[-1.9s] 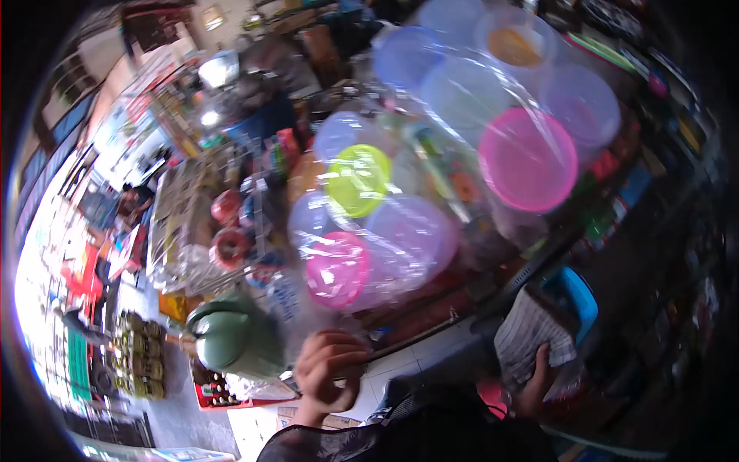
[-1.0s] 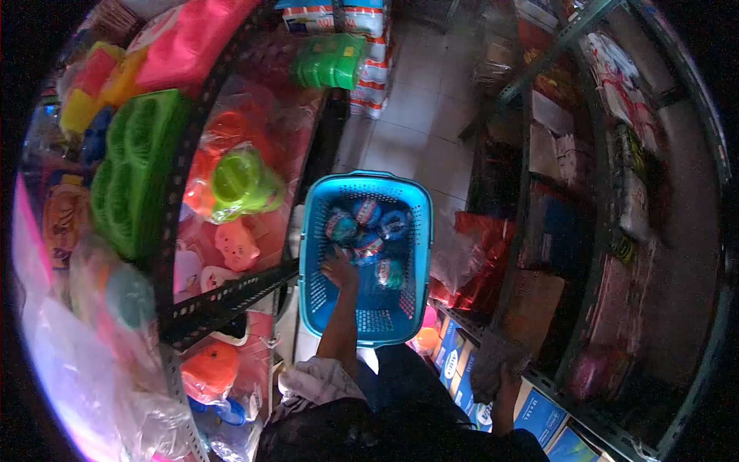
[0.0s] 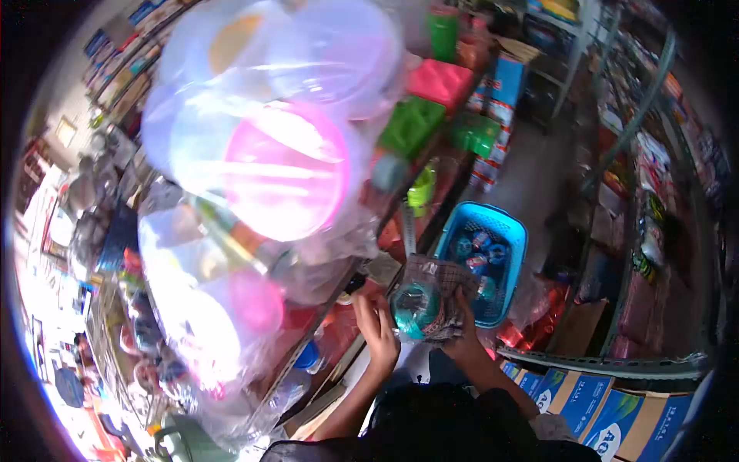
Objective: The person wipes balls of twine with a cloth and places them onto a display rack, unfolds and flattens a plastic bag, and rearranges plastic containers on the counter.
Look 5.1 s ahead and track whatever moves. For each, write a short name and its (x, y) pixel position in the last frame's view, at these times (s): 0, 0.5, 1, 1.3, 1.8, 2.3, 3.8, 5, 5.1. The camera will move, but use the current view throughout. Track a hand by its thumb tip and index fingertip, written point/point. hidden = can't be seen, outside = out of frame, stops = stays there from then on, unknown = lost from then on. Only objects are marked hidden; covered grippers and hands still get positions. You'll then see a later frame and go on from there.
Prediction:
gray checkered cloth: (445, 291) (347, 409) (314, 456) (290, 444) (366, 380) (547, 305) (480, 247) (306, 402) (318, 393)
green twine ball: (417, 307) (333, 364) (290, 387) (121, 313) stops
green twine ball: (486, 288) (486, 288) (486, 288) (486, 288) (486, 288) (486, 288) (457, 290) (137, 368) (137, 368)
left hand: (389, 303)/(379, 285) (275, 425)/(248, 406) outside (117, 429)/(85, 429) (127, 437)/(113, 430) (434, 300)/(434, 293) (451, 263)/(446, 257) (109, 441)/(91, 433) (123, 461)/(109, 455)
right hand: (459, 287)/(432, 285) (340, 391)/(315, 376) (288, 429)/(272, 417) (266, 426)/(251, 404) (394, 369)/(373, 351) (566, 312)/(557, 300) (485, 261)/(473, 260) (307, 393)/(287, 374) (329, 385)/(308, 365)

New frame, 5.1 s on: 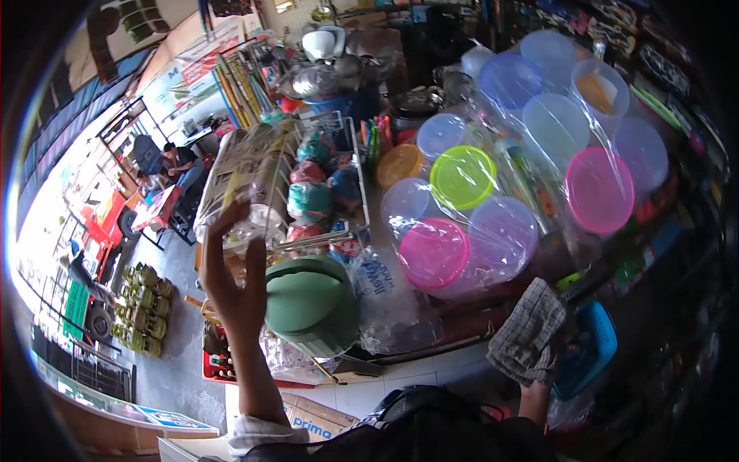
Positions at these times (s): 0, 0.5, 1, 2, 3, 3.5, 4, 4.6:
gray checkered cloth: (528, 333) (616, 355) (615, 407) (600, 409) (552, 359) (498, 338) (530, 338) (622, 386)
green twine ball: (577, 330) (577, 330) (577, 330) (575, 335) (534, 327) (432, 287) (337, 153) (337, 153)
left hand: (264, 239)/(248, 212) (550, 365)/(556, 354) (574, 350)/(575, 347) (571, 346)/(581, 328) (549, 345)/(552, 307) (428, 335)/(410, 255) (286, 165)/(249, 122) (584, 336)/(585, 333)
right hand: (553, 326)/(539, 307) (622, 376)/(621, 360) (621, 414)/(617, 412) (608, 413)/(598, 412) (559, 349)/(544, 343) (496, 363)/(502, 351) (528, 357)/(531, 348) (621, 395)/(617, 398)

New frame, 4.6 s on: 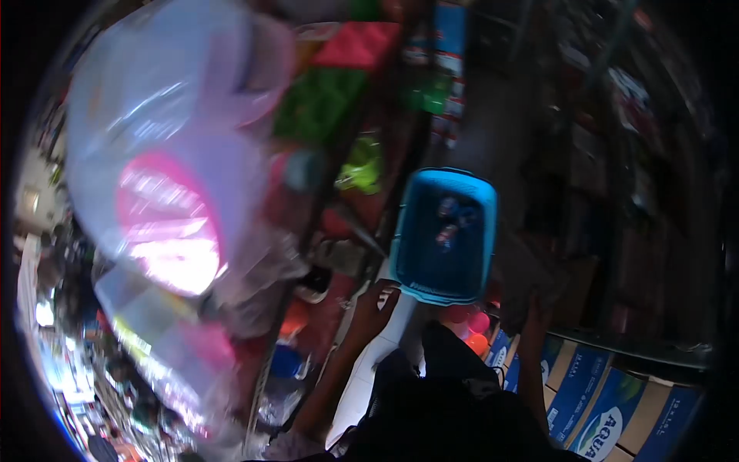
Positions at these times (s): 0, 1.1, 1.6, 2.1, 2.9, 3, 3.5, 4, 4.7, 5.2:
gray checkered cloth: (525, 277) (467, 233) (392, 287) (272, 443) (274, 416) (303, 390) (510, 269) (544, 307) (527, 284) (402, 249)
blue twine ball: (446, 237) (439, 265) (380, 309) (215, 413) (136, 439) stops
blue twine ball: (448, 208) (448, 208) (448, 208) (448, 208) (448, 208) (448, 208) (448, 208) (447, 207) (445, 228) (389, 292)
left hand: (397, 297)/(398, 289) (454, 260)/(438, 249) (364, 380)/(317, 341) outside unknown
right hand: (530, 296)/(532, 290) (468, 247)/(471, 237) (410, 316)/(381, 306) (305, 455)/(264, 432) (296, 431)/(279, 399) (327, 404)/(313, 370) (529, 273)/(516, 266) (557, 306)/(549, 305) (518, 292)/(519, 291) (414, 266)/(403, 262)

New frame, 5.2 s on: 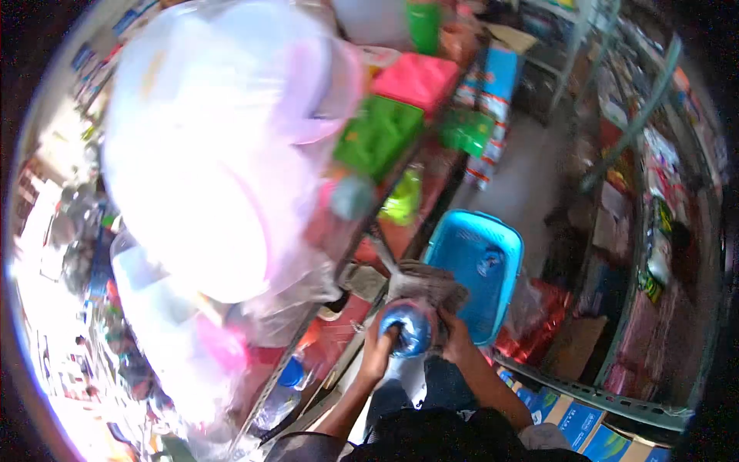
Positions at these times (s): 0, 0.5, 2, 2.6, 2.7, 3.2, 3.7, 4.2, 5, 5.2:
gray checkered cloth: (430, 289) (368, 348) (549, 351) (530, 391) (530, 380) (464, 296) (431, 333) (306, 364) (385, 378) (405, 364)
blue twine ball: (409, 327) (275, 454) hidden hidden hidden hidden hidden (139, 414) stops
blue twine ball: (491, 262) (491, 262) (491, 262) (491, 262) (488, 260) (439, 301) (361, 390) outside (89, 396) hidden
left hand: (390, 328)/(392, 311) outside (453, 304)/(453, 303) (494, 273)/(493, 250) (494, 271)/(486, 249) (451, 308)/(438, 282) (334, 429)/(309, 397) outside (104, 428)/(98, 419) outside
right hand: (439, 307)/(428, 301) (336, 444)/(308, 431) (565, 356)/(557, 348) (549, 377)/(540, 379) (546, 366)/(538, 368) (471, 291)/(472, 283) (407, 388)/(396, 371) (285, 457)/(270, 435) (351, 457)/(336, 430) (391, 417)/(374, 410)

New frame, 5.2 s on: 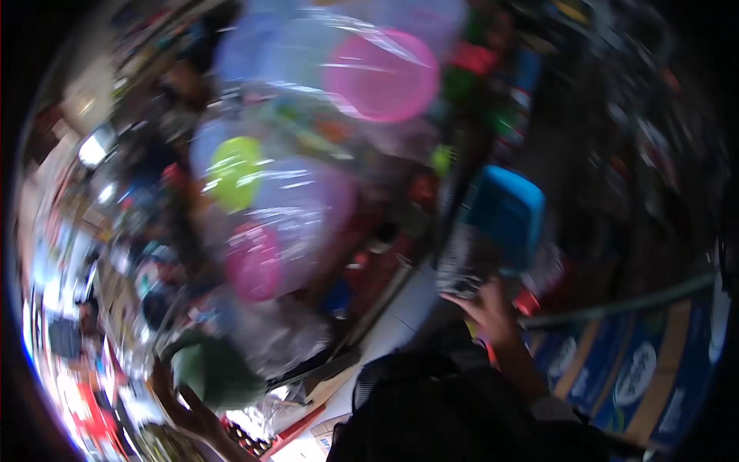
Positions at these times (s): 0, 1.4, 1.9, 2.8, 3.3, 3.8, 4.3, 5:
gray checkered cloth: (468, 261) (494, 223) stops
clear plastic bag: (545, 268) (535, 265) (594, 211) (572, 247) (547, 196) (559, 207) (536, 213) (583, 228)
left hand: (177, 377)/(157, 358) (467, 243)/(460, 240) (510, 233)/(505, 226) (565, 223)/(569, 210) (556, 228)/(547, 192) (511, 98)/(510, 101) (535, 129)/(533, 129) (492, 201)/(487, 194)
right hand: (483, 263)/(468, 258) (542, 271)/(544, 271) (623, 226)/(623, 227) (616, 336)/(616, 329) (633, 250)/(635, 241) (666, 247)/(653, 234) (634, 235)/(627, 228) (699, 170)/(694, 164)

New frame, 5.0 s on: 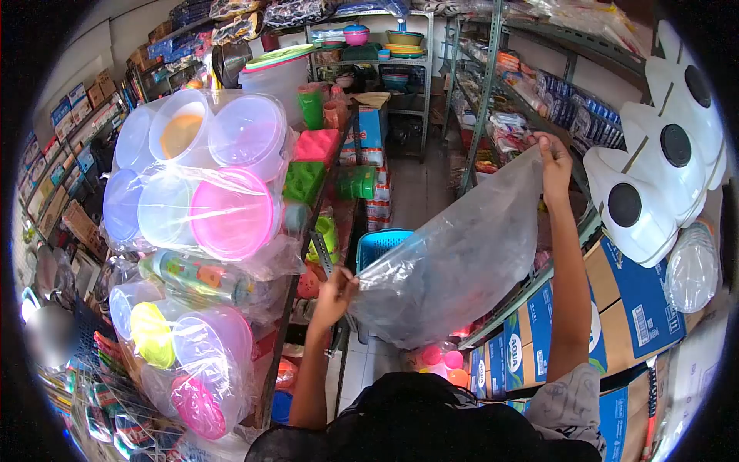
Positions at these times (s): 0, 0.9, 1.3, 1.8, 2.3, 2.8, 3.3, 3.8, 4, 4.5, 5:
clear plastic bag: (450, 260) (418, 212) (456, 196) (418, 282) (395, 301) (383, 298) (409, 293) (405, 300) stops
left hand: (357, 284)/(351, 279) (304, 212)/(303, 216) (400, 198)/(380, 171) (352, 303)/(356, 296) (327, 301)/(334, 297) (423, 338)/(427, 318) (423, 303)/(424, 297) (430, 297)/(430, 293) (428, 298)/(428, 294) (436, 317)/(435, 311) (453, 313)/(446, 306)
right hand: (543, 139)/(536, 137) (518, 133)/(509, 142) (502, 136)/(506, 138) (472, 296)/(473, 288) (445, 336)/(440, 338) (459, 299)/(457, 301) (486, 301)/(492, 291) (475, 346)/(478, 344) (476, 335)/(479, 336) (473, 314)/(474, 309) (466, 311)/(473, 305)

